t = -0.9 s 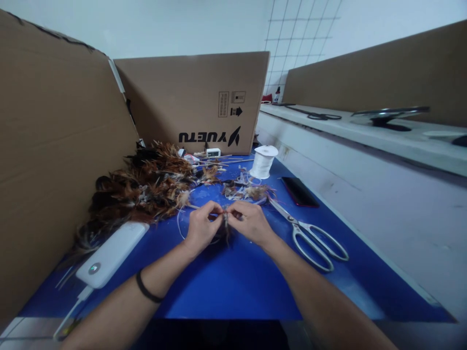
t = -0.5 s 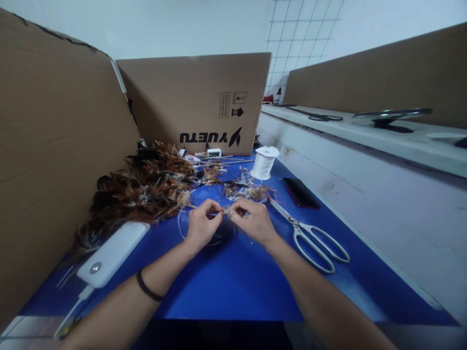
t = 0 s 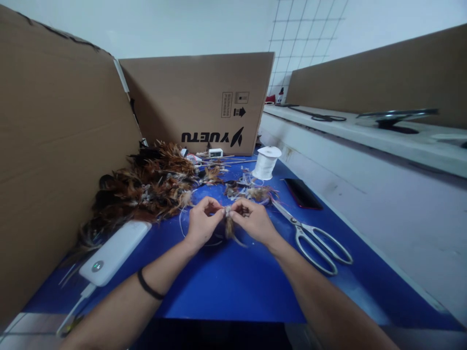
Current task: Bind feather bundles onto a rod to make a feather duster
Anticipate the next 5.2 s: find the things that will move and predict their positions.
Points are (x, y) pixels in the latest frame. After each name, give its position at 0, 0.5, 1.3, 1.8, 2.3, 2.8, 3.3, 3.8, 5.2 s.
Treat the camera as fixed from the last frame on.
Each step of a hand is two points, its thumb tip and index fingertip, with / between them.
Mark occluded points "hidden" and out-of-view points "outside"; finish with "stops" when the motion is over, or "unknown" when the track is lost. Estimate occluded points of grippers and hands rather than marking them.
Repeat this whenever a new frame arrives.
left hand: (225, 211)/(219, 210) (227, 212)/(221, 210) (226, 209)/(222, 206) (224, 207)/(221, 202) (233, 217)/(228, 212) (229, 211)/(229, 212) (229, 212)/(228, 212) (233, 217)/(229, 213) (227, 214)/(223, 208)

